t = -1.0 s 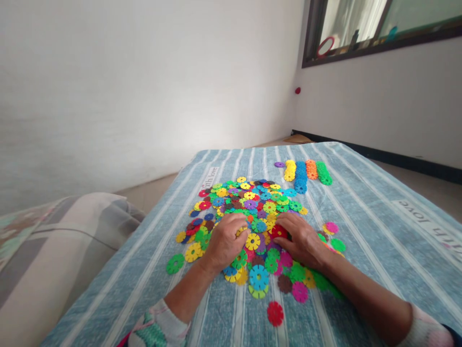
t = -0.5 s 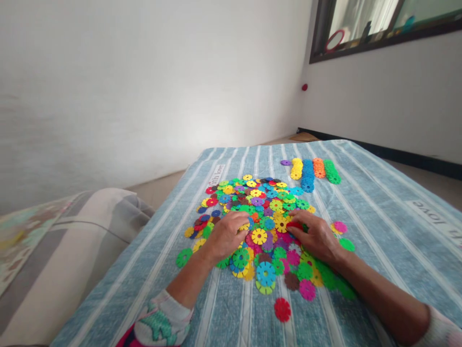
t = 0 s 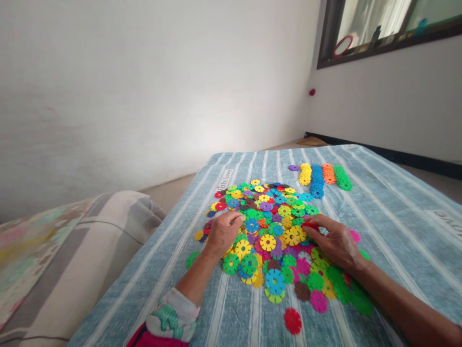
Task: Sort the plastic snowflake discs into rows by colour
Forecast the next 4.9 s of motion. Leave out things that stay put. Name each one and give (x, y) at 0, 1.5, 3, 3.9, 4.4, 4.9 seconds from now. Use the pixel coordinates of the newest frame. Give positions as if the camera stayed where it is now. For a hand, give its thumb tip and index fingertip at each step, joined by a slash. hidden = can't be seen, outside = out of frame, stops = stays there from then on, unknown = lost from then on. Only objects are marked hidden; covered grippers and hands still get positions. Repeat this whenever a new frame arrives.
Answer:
left hand: (242, 217)/(245, 222) (243, 213)/(248, 205) (220, 210)/(222, 211) (217, 195)/(213, 199) (221, 196)/(218, 196) (222, 192)/(219, 192)

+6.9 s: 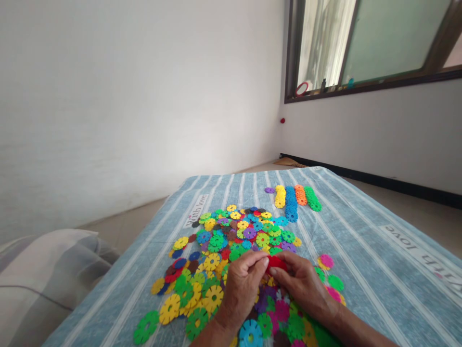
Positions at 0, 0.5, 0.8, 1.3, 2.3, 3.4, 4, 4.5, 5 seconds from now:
stack of red snowflake discs: (275, 263) (278, 263) (281, 266) (281, 273) (276, 281) (275, 287) stops
left hand: (267, 260)/(272, 259) (270, 267)/(278, 263) (272, 266)/(278, 273) (274, 265)/(277, 282) (257, 261)/(260, 271) (256, 263)/(248, 251) (206, 262)/(209, 263) (174, 284)/(179, 281) (165, 278)/(176, 272)
right hand: (269, 268)/(268, 271) (272, 268)/(272, 271) (272, 271)/(272, 274) (272, 278)/(269, 281) (270, 286)/(272, 290) (269, 292)/(272, 298) (270, 297)/(271, 303) (273, 302)/(271, 299) (270, 299)/(273, 308)

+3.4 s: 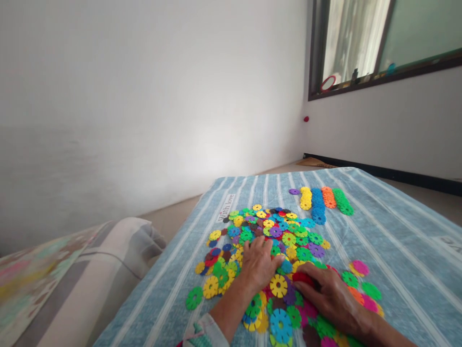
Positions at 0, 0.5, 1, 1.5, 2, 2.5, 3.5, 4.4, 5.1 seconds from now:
stack of red snowflake discs: (302, 280) (305, 283) (303, 283) (303, 282) (304, 282) (303, 282) (303, 278) (298, 268) (294, 274)
red snowflake disc: (211, 260) (212, 258) (213, 256) (210, 253) (213, 239) (208, 235) hidden hidden hidden
left hand: (283, 257)/(275, 245) (238, 250)/(241, 252) (213, 265)/(217, 263) (206, 259)/(214, 255) (214, 237)/(212, 241) (212, 232)/(211, 236) unknown
right hand: (297, 283)/(299, 289) (298, 288)/(298, 293) (301, 293)/(298, 290) (298, 289)/(300, 298) (298, 288)/(302, 298) (298, 287)/(302, 298) (297, 281)/(304, 292) (295, 276)/(290, 265) (292, 282)/(295, 287)

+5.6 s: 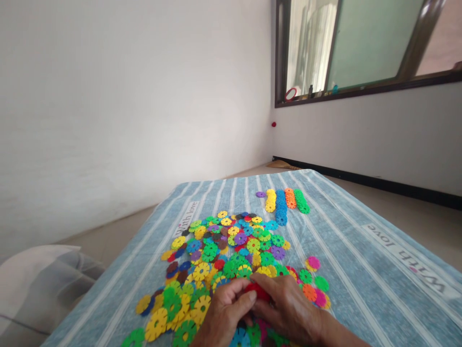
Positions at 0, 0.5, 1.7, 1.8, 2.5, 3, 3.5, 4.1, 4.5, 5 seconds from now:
stack of red snowflake discs: (256, 291) (255, 283) (256, 281) (256, 282) (256, 287) (255, 291) (257, 287) (254, 281) (252, 226) (251, 199)
left hand: (259, 293)/(261, 299) (256, 286)/(259, 294) (257, 286)/(256, 285) unknown
right hand: (253, 304)/(256, 304) (257, 291)/(258, 302) (259, 290)/(258, 291) (258, 290)/(259, 292) (259, 292)/(257, 294) (299, 235)/(297, 237) (284, 246)/(282, 247) (288, 246)/(285, 249) (288, 249)/(284, 251) (285, 249)/(282, 254)

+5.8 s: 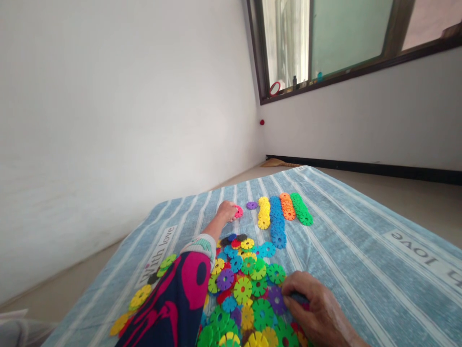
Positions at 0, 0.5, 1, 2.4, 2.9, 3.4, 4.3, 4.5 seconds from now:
left hand: (242, 209)/(239, 209) (239, 209)/(237, 207) (237, 214)/(233, 216) (204, 262)/(206, 266) (214, 254)/(213, 260) (223, 256)/(223, 262) outside outside
right hand: (287, 298)/(285, 304) (288, 299)/(284, 306) (291, 297)/(286, 301) (293, 305)/(287, 311) (291, 303)/(286, 308) (293, 303)/(286, 308) stops

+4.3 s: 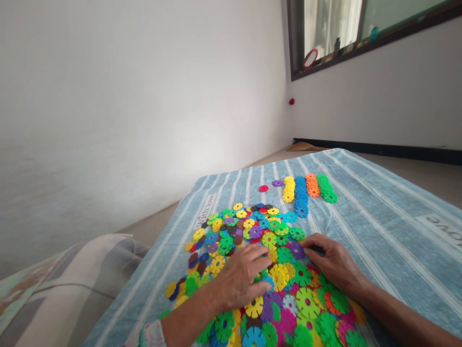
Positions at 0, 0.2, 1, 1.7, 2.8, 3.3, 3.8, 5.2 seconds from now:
red snowflake disc: hidden hidden (255, 243) (255, 243) (255, 243) (255, 243) (254, 242) (263, 184)
left hand: (268, 284)/(273, 266) (256, 281)/(259, 274) (231, 263)/(239, 260) (254, 261)/(259, 250) (254, 249)/(257, 242) (252, 249)/(256, 242) (247, 257)/(252, 253) (267, 187)/(265, 184)

